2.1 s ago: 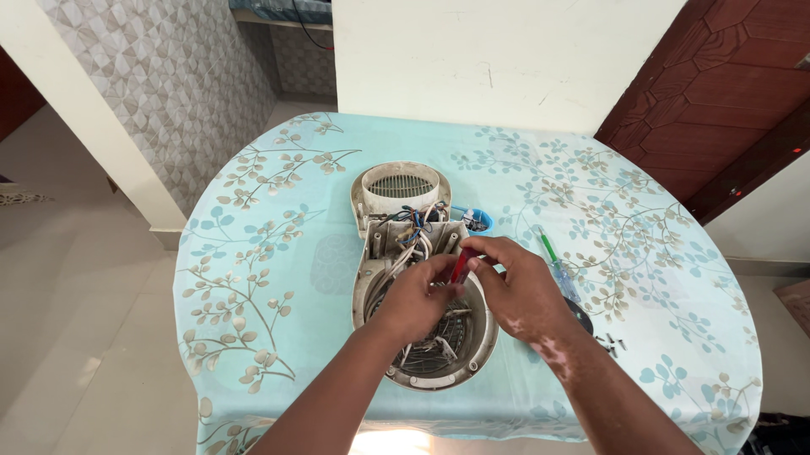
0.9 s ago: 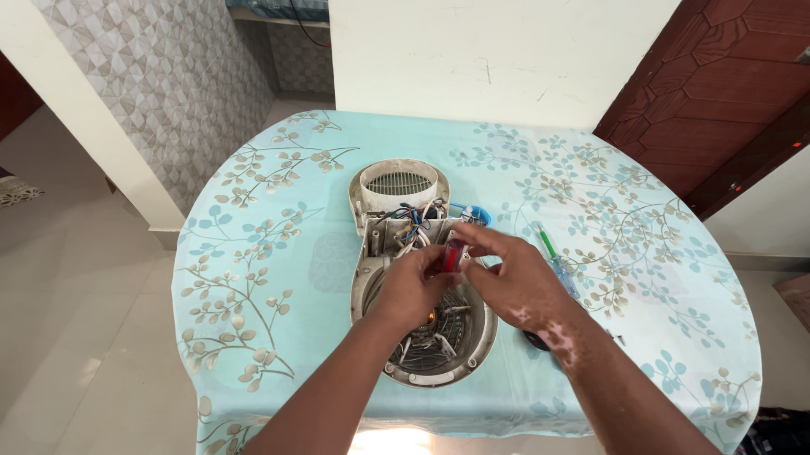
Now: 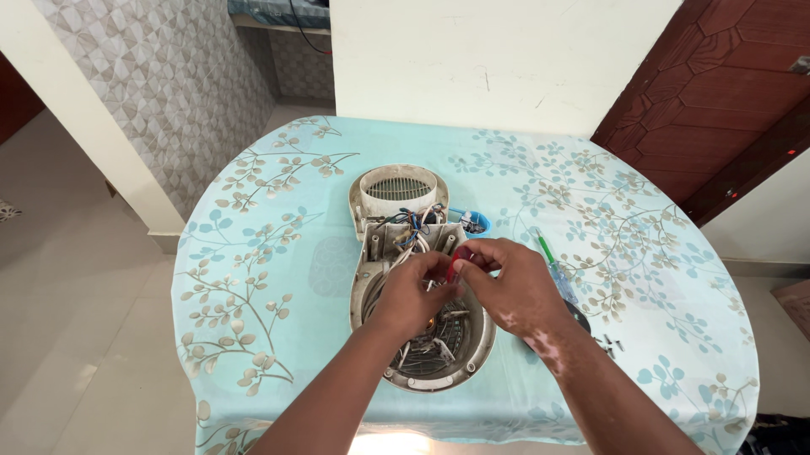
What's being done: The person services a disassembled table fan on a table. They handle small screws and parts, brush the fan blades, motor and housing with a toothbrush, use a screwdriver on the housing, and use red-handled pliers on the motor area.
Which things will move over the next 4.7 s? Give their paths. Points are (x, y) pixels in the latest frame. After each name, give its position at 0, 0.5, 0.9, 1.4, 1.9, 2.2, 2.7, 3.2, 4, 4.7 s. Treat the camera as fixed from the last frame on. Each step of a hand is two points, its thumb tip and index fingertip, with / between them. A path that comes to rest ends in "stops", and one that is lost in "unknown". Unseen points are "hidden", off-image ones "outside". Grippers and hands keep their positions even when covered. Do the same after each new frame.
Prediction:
red-handled screwdriver: (457, 264) (455, 263) (458, 263) (432, 275) (427, 287) (425, 295) (424, 295) (425, 294) (427, 299) (432, 302)
left hand: (461, 291)/(455, 266) (462, 289)/(456, 270) (464, 290)/(455, 271) (444, 299)/(431, 284) (437, 312)/(429, 292) (431, 317)/(430, 301) (432, 326)/(425, 308) (432, 324)/(430, 300) (435, 325)/(427, 304) (443, 328)/(428, 307)
right hand: (462, 269)/(461, 251) (465, 270)/(457, 239) (458, 261)/(458, 237) (431, 270)/(428, 255) (424, 284)/(426, 265) (422, 295)/(420, 279) (414, 308)/(414, 288) (413, 306)/(415, 287) (424, 302)/(413, 287) (419, 299)/(434, 295)

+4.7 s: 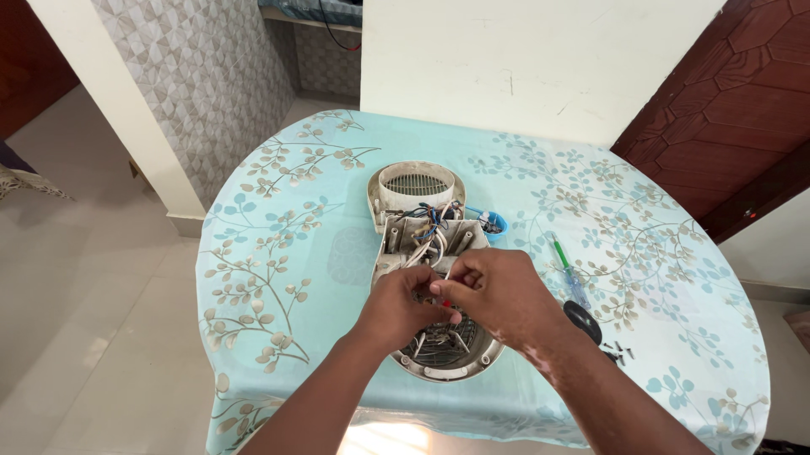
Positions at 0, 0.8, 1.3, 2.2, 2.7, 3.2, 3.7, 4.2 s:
red-handled screwdriver: (447, 296) (442, 288) (451, 282) (443, 286) (440, 281) (439, 268) (433, 261) (433, 263)
left hand: (456, 323)/(442, 301) (460, 320)/(440, 292) (460, 318)/(454, 295) (452, 313)/(452, 293) (453, 312)/(427, 294) (448, 296)/(429, 283) (433, 287)/(429, 273) (432, 291)/(427, 279)
right hand: (436, 291)/(450, 289) (442, 294)/(438, 277) (432, 296)/(446, 287) (449, 292)/(432, 271) (437, 287)/(432, 265) (434, 273)/(441, 268) (426, 270)/(431, 263) (427, 272)/(433, 261)

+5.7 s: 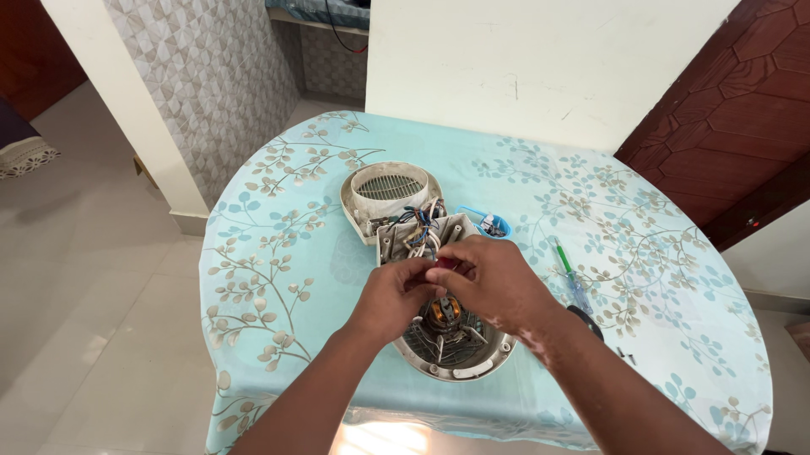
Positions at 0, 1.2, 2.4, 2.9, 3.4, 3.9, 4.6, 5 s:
left hand: (439, 292)/(442, 271) (437, 306)/(428, 284) (453, 303)/(437, 284) (442, 295)/(436, 277) (447, 292)/(439, 273) (447, 288)/(442, 275) (454, 296)/(434, 278) (455, 297)/(442, 284)
right hand: (433, 277)/(439, 261) (440, 265)/(439, 258) (438, 276)/(443, 263) (439, 268)/(450, 264) (434, 268)/(443, 256) (435, 269)/(445, 261) (442, 266)/(447, 263) (439, 264)/(435, 241)

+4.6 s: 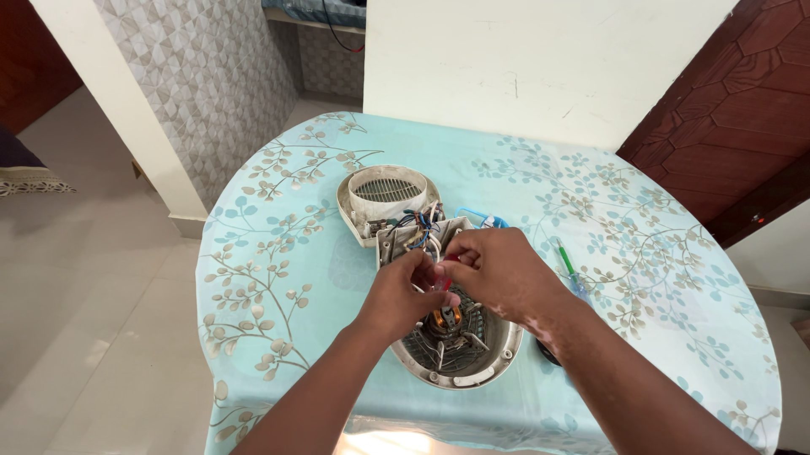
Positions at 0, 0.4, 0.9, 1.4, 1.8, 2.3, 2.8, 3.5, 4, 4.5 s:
red-handled screwdriver: (444, 273) (449, 269) (451, 271) (459, 247) (451, 257) (453, 253) (464, 249) (469, 249) (469, 252) (471, 256)
left hand: (455, 301)/(434, 282) (456, 302)/(442, 288) (452, 296)/(449, 279) (444, 267)/(454, 254) (442, 278)/(446, 267) (441, 272)/(444, 265) (457, 268)/(459, 262) (460, 271)/(462, 266) (459, 273)/(462, 266) (466, 281)/(466, 268)
right hand: (442, 272)/(447, 268) (439, 269)/(435, 245) (457, 270)/(444, 254) (463, 243)/(456, 223) (458, 254)/(447, 235) (455, 247)/(448, 230) (464, 239)/(458, 223) (466, 240)/(466, 225) (468, 244)/(466, 230) (470, 252)/(469, 235)

